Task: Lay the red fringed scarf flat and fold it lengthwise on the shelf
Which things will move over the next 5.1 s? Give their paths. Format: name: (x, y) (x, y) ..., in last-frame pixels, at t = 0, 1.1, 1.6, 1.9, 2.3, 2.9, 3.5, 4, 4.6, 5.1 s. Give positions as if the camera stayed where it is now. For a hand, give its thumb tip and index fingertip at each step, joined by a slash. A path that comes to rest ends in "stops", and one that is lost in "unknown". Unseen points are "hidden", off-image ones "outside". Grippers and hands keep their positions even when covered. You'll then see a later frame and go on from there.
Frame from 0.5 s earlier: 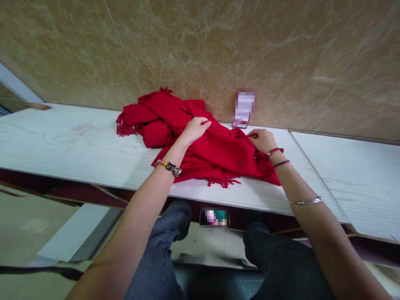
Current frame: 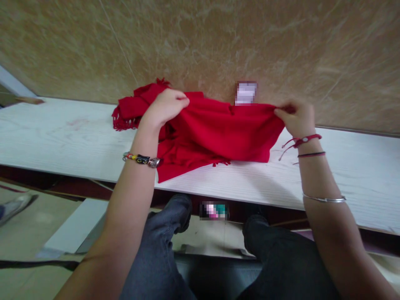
red fringed scarf: (222, 136) (224, 130) (223, 149) (224, 145) (227, 136) (227, 158) (227, 134) (226, 156) (229, 156) (231, 161)
left hand: (186, 103)/(186, 111) (194, 96)/(196, 95) (210, 126)/(210, 131) (207, 112)/(210, 111) (205, 100)/(205, 102) (222, 129)/(222, 130) (170, 79)/(171, 70) (190, 122)/(186, 129) (213, 124)/(217, 122) (225, 124)/(222, 127)
right hand: (276, 114)/(273, 113) (274, 105)/(270, 108) (251, 126)/(248, 127) (251, 123)/(247, 122) (278, 101)/(272, 100) (243, 130)/(241, 136) (293, 96)/(287, 103) unknown

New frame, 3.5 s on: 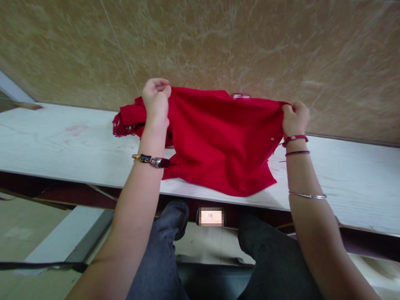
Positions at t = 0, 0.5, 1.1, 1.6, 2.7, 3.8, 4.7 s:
red fringed scarf: (224, 140) (223, 161) (225, 161) (228, 165) (229, 168) (234, 162) (229, 131)
left hand: (172, 91)/(172, 83) (189, 129)/(185, 135) (210, 131)/(214, 129) (221, 132)/(219, 134) (217, 139)/(220, 136) (212, 123)/(205, 133) (172, 90)/(166, 69)

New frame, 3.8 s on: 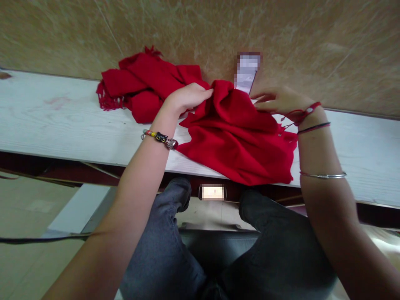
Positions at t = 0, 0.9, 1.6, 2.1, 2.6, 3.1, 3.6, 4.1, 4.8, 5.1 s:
red fringed scarf: (238, 137) (234, 100) (233, 144) (236, 139) (237, 136) (237, 145) (234, 146) (237, 130) (235, 141) (236, 130)
left hand: (213, 91)/(205, 102) (160, 40)/(149, 2) unknown
right hand: (253, 109)/(247, 102) (310, 61)/(307, 45) (241, 118)/(236, 113) (252, 106)/(247, 101) (268, 87)/(263, 84) (251, 107)/(247, 111) (242, 102)/(237, 102) (276, 78)/(271, 82) (253, 102)/(246, 100) (263, 88)/(256, 87)

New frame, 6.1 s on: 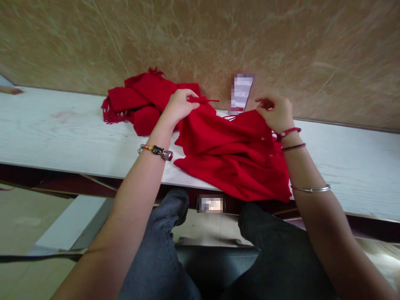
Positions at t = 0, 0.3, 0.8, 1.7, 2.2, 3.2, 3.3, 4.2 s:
red fringed scarf: (233, 153) (236, 160) (231, 160) (233, 152) (228, 156) (217, 165) (221, 165) (194, 144)
pile of red fringed scarves: (147, 101) (147, 101) (147, 101) (147, 101) (147, 101) (147, 101) (147, 101) (127, 97)
left hand: (199, 107)/(200, 101) (202, 129)/(201, 119) (195, 118)/(203, 116) (210, 140)/(218, 142) unknown
right hand: (259, 111)/(252, 104) (258, 127)/(253, 125) (241, 136)/(235, 135) (257, 138)/(252, 131) (238, 137)/(235, 129) (225, 153)/(224, 130) (228, 154)/(227, 128) (188, 143)/(199, 121)

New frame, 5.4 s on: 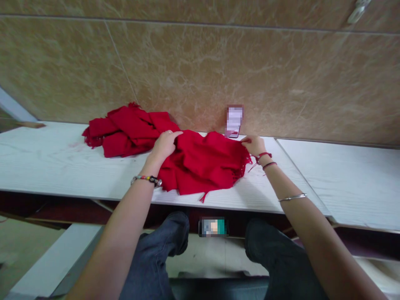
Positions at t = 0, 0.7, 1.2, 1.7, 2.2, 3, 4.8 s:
left hand: (170, 142)/(181, 133) (206, 153)/(213, 151) (214, 174)/(219, 166) (223, 177)/(223, 174) (223, 148)/(223, 152) (227, 156)/(228, 144) (203, 151)/(200, 145)
right hand: (244, 143)/(240, 142) (251, 141)/(248, 141) (237, 167)/(234, 167) (240, 169)/(237, 166) (234, 165)/(230, 153) (243, 146)/(240, 145) (247, 149)/(247, 147)

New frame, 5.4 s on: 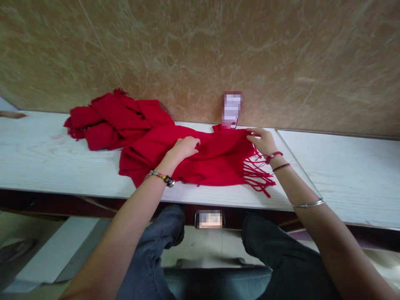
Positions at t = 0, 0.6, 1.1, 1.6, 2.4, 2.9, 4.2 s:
red fringed scarf: (197, 157) (197, 157) (204, 152) (215, 167) stops
left hand: (197, 150)/(200, 146) (199, 148)/(202, 145) (196, 131)/(199, 132) (211, 139)/(210, 131) (203, 135)/(207, 135) (206, 146)/(207, 138) (220, 138)/(226, 133)
right hand: (248, 138)/(244, 131) (248, 134)/(242, 127) (271, 115)/(281, 98) (300, 126)/(295, 117) (238, 146)/(236, 136) (230, 155)/(227, 146) (226, 164)/(222, 151)

